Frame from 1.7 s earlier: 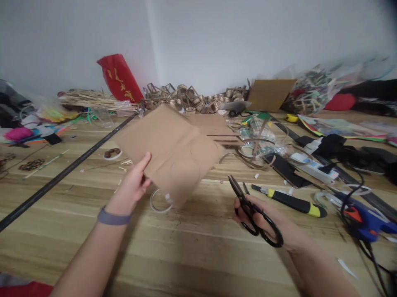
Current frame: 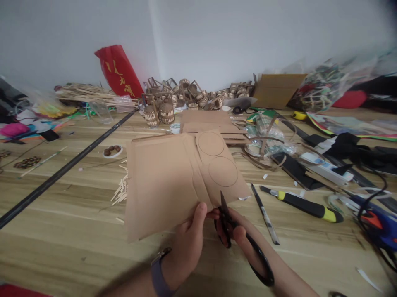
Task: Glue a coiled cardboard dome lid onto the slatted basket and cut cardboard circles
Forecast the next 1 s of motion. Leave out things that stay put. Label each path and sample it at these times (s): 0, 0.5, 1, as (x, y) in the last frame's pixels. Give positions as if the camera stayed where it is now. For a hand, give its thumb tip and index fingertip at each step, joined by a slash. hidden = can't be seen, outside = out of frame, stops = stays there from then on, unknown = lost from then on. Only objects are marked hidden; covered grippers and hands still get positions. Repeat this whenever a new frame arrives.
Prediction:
left hand: (202, 203)/(214, 211) (202, 202)/(216, 213) (197, 197)/(205, 223)
right hand: (238, 229)/(217, 230) (234, 222)/(215, 229) (228, 224)/(210, 225)

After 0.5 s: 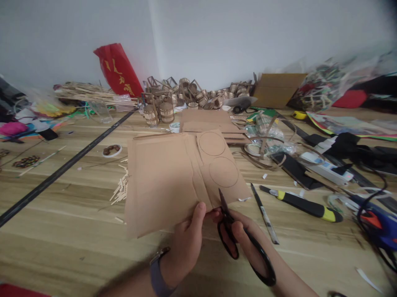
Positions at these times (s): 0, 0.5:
left hand: (201, 202)/(215, 213) (196, 197)/(204, 223)

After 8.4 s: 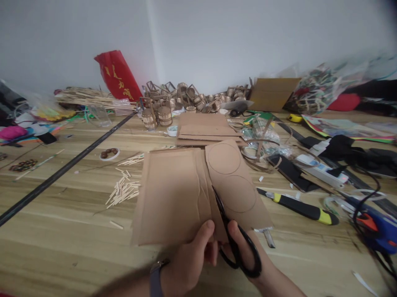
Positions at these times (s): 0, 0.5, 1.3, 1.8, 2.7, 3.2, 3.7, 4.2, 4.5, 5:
large brown cardboard sheet: (177, 196) (160, 182) (125, 191) (125, 191) (125, 191) (130, 182) (120, 130) (199, 131) (191, 131) (191, 131)
cardboard strip with two drawn circles: hidden (215, 173) (215, 173) (224, 179) (224, 181) (218, 186) (220, 184) (233, 178) (218, 192) (193, 174)
black scissors: (231, 229) (234, 222) (245, 216) (250, 210) (250, 208) (242, 209) (243, 207) (257, 204) (253, 208) (250, 210)
left hand: (209, 219)/(210, 260) (188, 195)/(185, 228) (211, 194)/(214, 185) (211, 187)/(226, 170) (189, 189)/(190, 181) (133, 206)/(138, 191) (111, 157)/(121, 137) (202, 140)/(198, 138) (210, 166)/(207, 183) (190, 180)/(192, 193)
right hand: (227, 219)/(224, 244) (234, 206)/(220, 215) (247, 198)/(227, 205) (254, 184)/(238, 197) (235, 198)/(234, 191) (228, 200)/(228, 197) (231, 199)/(232, 194) (243, 192)/(243, 188) (237, 199)/(233, 191) (259, 199)/(235, 199)

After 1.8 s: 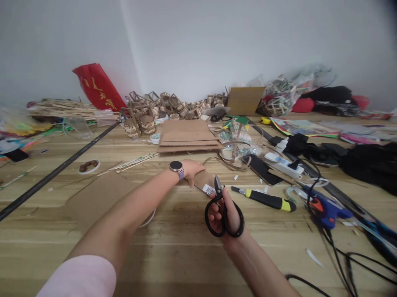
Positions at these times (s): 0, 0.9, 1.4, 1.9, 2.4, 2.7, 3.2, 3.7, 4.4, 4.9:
large brown cardboard sheet: (99, 198) (99, 198) (108, 194) (94, 143) (177, 138) (171, 139) stops
cardboard strip with two drawn circles: (203, 181) (198, 183) (194, 188) (195, 186) (206, 179) (191, 193) (165, 179) (167, 189) (178, 195) (179, 195)
black scissors: (221, 206) (220, 205) (216, 207) (216, 205) (227, 201) (222, 204) (218, 206) (197, 230) stops
left hand: (192, 190)/(206, 172) (166, 194)/(169, 186) (113, 217)/(119, 202) (85, 170)/(96, 150) (178, 146)/(176, 145) (182, 170)/(182, 186) (162, 185)/(167, 197) (164, 195)/(176, 206) (175, 205)/(184, 220) (175, 204)/(186, 217)
right hand: (222, 183)/(211, 196) (207, 197)/(209, 191) (203, 200)/(204, 197) (205, 198)/(207, 194) (214, 191)/(216, 187) (207, 198)/(207, 191) (222, 195)/(207, 198) (196, 229)/(187, 234) (198, 231)/(182, 224) unknown

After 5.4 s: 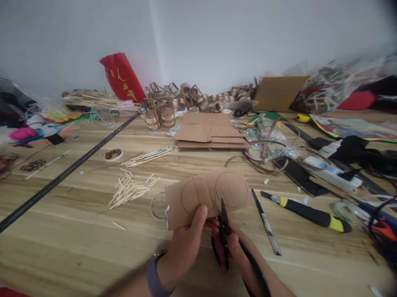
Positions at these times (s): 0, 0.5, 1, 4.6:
cardboard strip with two drawn circles: (208, 197) (204, 201) (200, 203) (209, 194)
black scissors: (228, 239) (224, 236) (223, 239) (226, 217)
left hand: (203, 206)/(213, 224) (203, 209)/(205, 233) (206, 208)/(207, 236) (201, 200)/(207, 214)
right hand: (229, 234)/(211, 237) (222, 246)/(210, 234) (224, 251)/(209, 225) (222, 220)/(220, 205)

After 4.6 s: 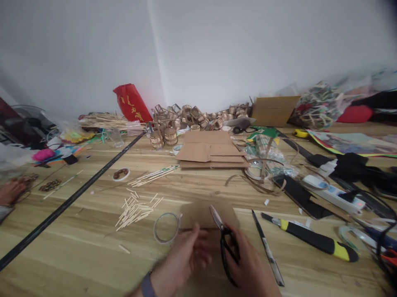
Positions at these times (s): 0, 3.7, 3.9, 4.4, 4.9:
blue hot glue gun: hidden hidden hidden (236, 202) (228, 193)
left hand: (201, 223)/(208, 238) (188, 186)/(182, 168) (199, 194)/(187, 165) (207, 191)/(194, 161) (208, 191)/(192, 160)

